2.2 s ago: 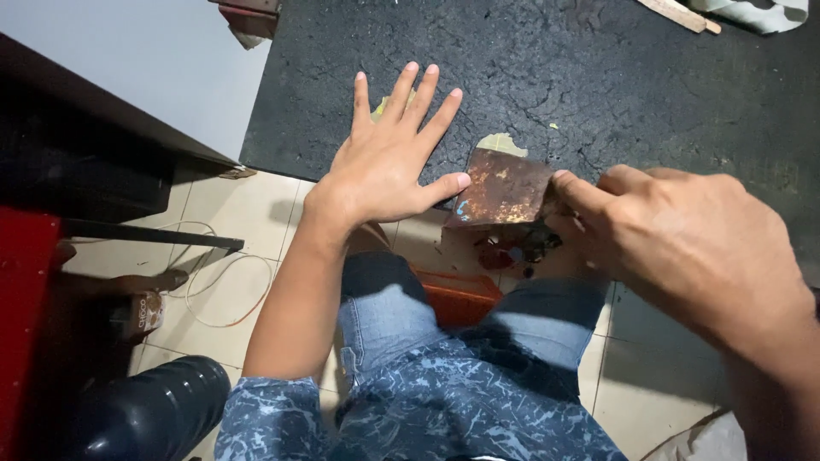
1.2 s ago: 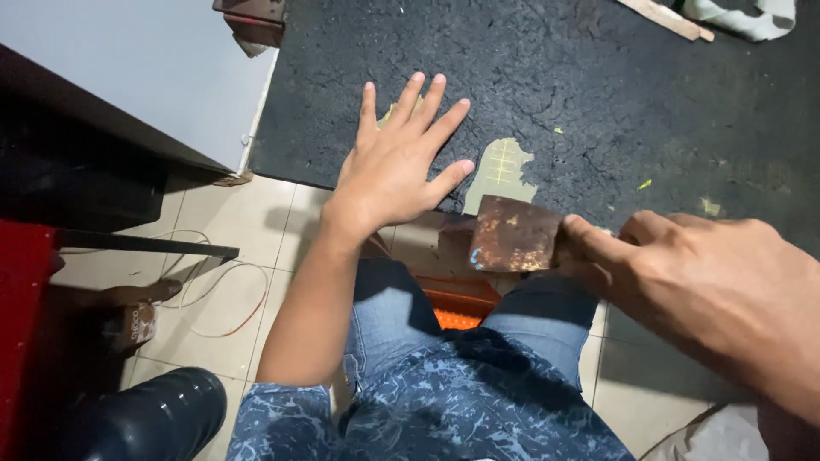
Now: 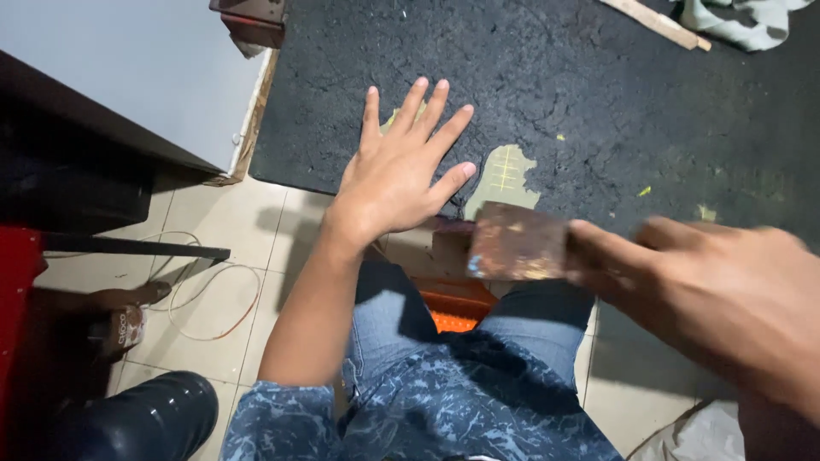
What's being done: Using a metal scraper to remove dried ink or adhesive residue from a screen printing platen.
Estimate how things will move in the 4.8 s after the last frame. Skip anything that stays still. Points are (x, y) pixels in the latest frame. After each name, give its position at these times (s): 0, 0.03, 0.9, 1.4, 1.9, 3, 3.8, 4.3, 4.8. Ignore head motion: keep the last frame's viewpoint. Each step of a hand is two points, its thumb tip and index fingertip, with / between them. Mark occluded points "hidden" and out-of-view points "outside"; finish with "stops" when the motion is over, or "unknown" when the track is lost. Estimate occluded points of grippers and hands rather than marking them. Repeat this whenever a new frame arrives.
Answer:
rusty metal scraper: (548, 246) (563, 243) (528, 237) (527, 231) (555, 210) (584, 196) (558, 241) (538, 231) (531, 233)
left hand: (473, 166)/(470, 106) (472, 165)/(470, 107) (476, 171)/(469, 108) (474, 170)/(468, 108) (471, 165)/(469, 108) (462, 176)/(444, 125) (458, 197)/(450, 129) (475, 151)/(472, 95) (479, 159)/(477, 99)
right hand: (583, 294)/(579, 230) (587, 287)/(586, 228) (597, 280)/(562, 225) (561, 273)/(568, 231) (580, 250)/(607, 218) (598, 256)/(602, 194) (594, 296)/(587, 230) (576, 287)/(572, 223) (562, 287)/(564, 225)

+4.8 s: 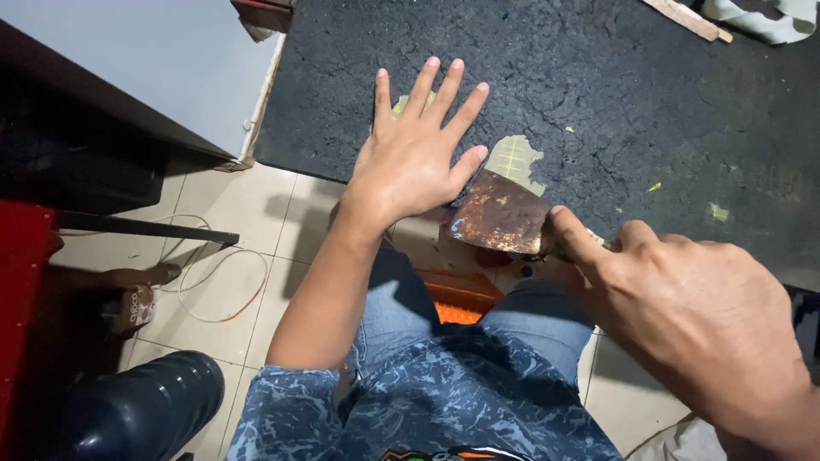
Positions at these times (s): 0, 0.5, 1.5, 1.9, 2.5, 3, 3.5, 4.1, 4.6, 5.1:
rusty metal scraper: (533, 224) (604, 220) (566, 186) (598, 216) (557, 183) (556, 179) (648, 175) (577, 180) (567, 177) (601, 169)
left hand: (483, 148)/(484, 85) (504, 147)/(475, 76) (489, 148)/(479, 81) (502, 137)/(493, 70) (496, 129)/(497, 70) (493, 128)/(496, 70) (524, 138)/(485, 51) (499, 121)/(487, 59) (493, 120)/(486, 61) (505, 119)/(476, 50)
right hand: (563, 280)/(568, 217) (645, 271)/(635, 208) (600, 224)/(582, 184) (639, 266)/(621, 203) (604, 224)/(586, 173) (603, 231)/(587, 177) (693, 212)/(707, 152) (645, 207)/(582, 167) (612, 203)/(571, 165) (650, 188)/(612, 137)

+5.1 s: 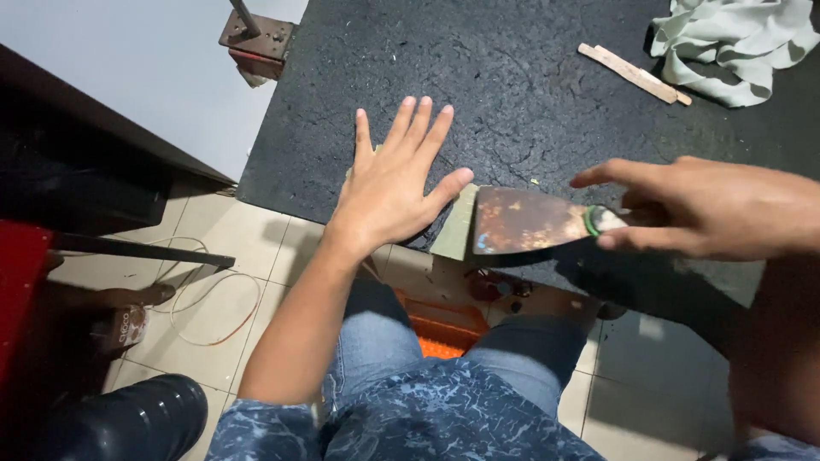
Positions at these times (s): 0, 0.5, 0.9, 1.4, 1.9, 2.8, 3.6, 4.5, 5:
rusty metal scraper: (564, 220) (529, 234) (510, 231) (552, 235) (529, 217) (537, 233) (524, 223) (541, 242) (532, 231)
left hand: (470, 172)/(447, 107) (459, 196)/(452, 125) (454, 195)/(451, 127) (452, 180)/(445, 124) (445, 201)/(448, 123) (453, 197)/(458, 138) (447, 190)/(457, 138) (462, 204)/(459, 135) (453, 203)/(459, 137)
right hand: (607, 243)/(575, 191) (580, 247)/(534, 211) (566, 264)/(521, 223) (603, 279)/(597, 224) (568, 242)/(566, 205) (555, 259)/(591, 227) (560, 255)/(574, 217) (594, 282)/(584, 242) (587, 277)/(574, 228)

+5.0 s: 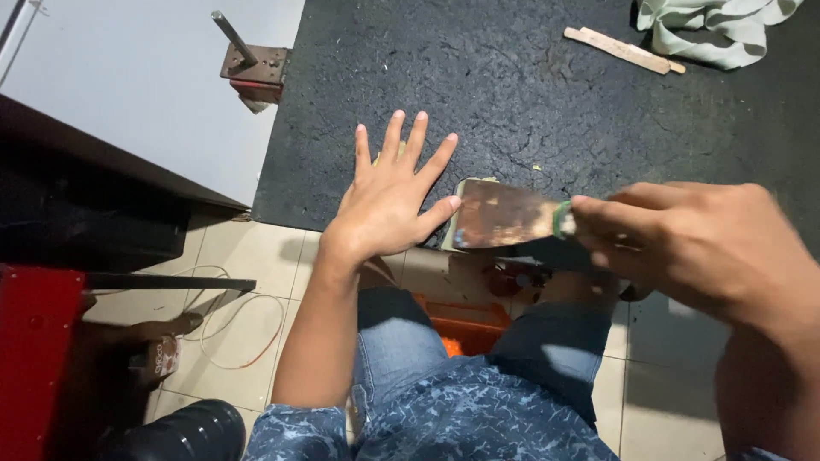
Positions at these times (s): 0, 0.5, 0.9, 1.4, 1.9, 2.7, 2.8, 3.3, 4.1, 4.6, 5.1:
rusty metal scraper: (538, 216) (531, 212) (582, 216) (523, 243) (519, 252) (567, 218) (546, 223) (523, 214) (560, 205) (571, 154) (558, 147)
left hand: (457, 199)/(456, 135) (452, 197)/(454, 139) (455, 191)/(431, 136) (449, 220)/(439, 159) (446, 220)/(440, 160) (428, 180)/(427, 126) (437, 183)/(448, 138) (448, 195)/(467, 163) (476, 180)/(438, 109) (452, 168)/(446, 159) (450, 173)/(442, 180)
right hand: (598, 255)/(579, 209) (575, 234)/(573, 205) (640, 236)/(634, 212) (578, 279)/(563, 246) (577, 294)/(562, 251) (625, 255)/(616, 211) (607, 259)/(591, 216) (580, 237)/(579, 222) (620, 231)/(599, 174) (627, 162)/(598, 130) (572, 173)/(609, 126)

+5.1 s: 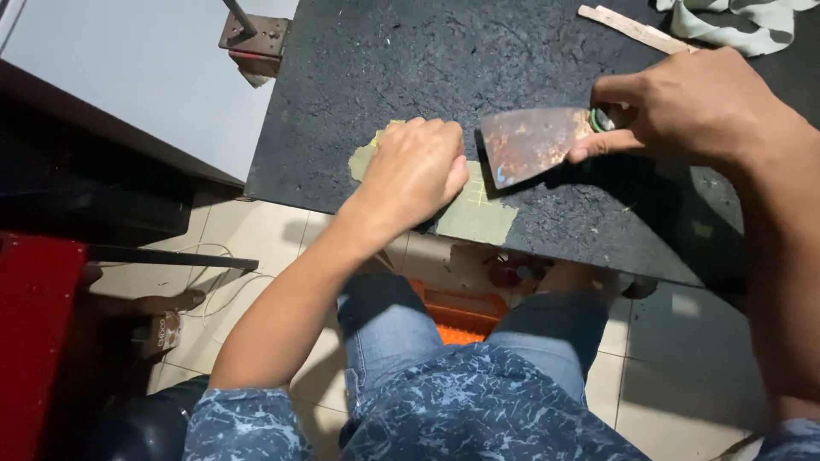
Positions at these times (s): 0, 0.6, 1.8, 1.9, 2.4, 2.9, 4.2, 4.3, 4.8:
rusty metal scraper: (566, 133) (557, 167) (577, 99) (586, 88) (547, 144) (524, 142) (531, 189) (527, 181) (534, 177)
left hand: (452, 156)/(443, 163) (455, 157)/(449, 161) (469, 166)/(451, 143) (464, 162)/(449, 160) (451, 153)/(444, 157) (457, 150)/(444, 157) (442, 154)/(440, 163) stops
right hand: (579, 160)/(622, 112) (565, 190)/(591, 141) (595, 130)/(618, 80) (604, 118)/(623, 67) (591, 172)/(559, 131) (563, 170)/(533, 133) (550, 219)/(519, 160) (548, 209)/(518, 152) (561, 204)/(530, 150)

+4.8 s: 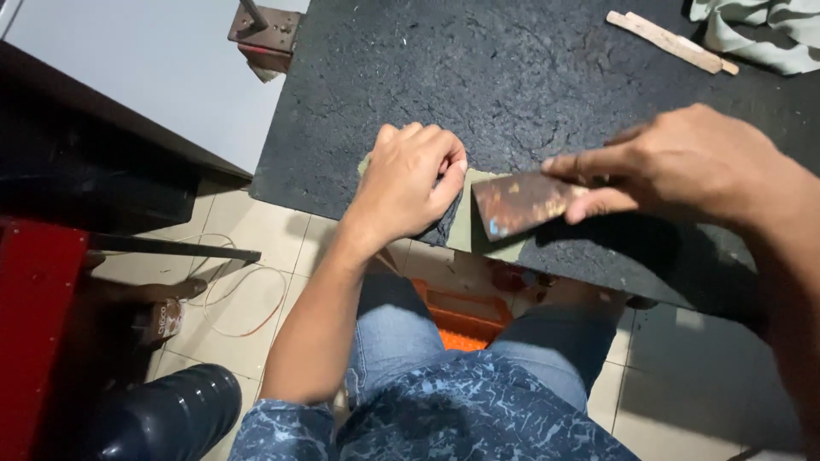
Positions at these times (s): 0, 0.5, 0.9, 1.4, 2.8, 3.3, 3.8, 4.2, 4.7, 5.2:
rusty metal scraper: (551, 195) (551, 174) (548, 188) (585, 154) (562, 196) (538, 197) (528, 208) (534, 189) (552, 200) (544, 170)
left hand: (459, 162)/(452, 171) (459, 161)/(453, 171) (455, 164)/(453, 170) (491, 207)/(445, 112) (465, 180)/(452, 105) (464, 180)/(453, 104) (463, 180)/(454, 104) (462, 180)/(455, 105) (463, 200)/(454, 110) (457, 197)/(454, 108)
right hand: (578, 225)/(548, 166) (569, 200)/(557, 146) (575, 219)/(550, 158) (615, 198)/(597, 116) (577, 174)/(533, 155) (545, 169)/(543, 165) (529, 174)/(537, 175) (544, 181)/(533, 158) (559, 149)/(564, 156) (559, 137)/(552, 140)

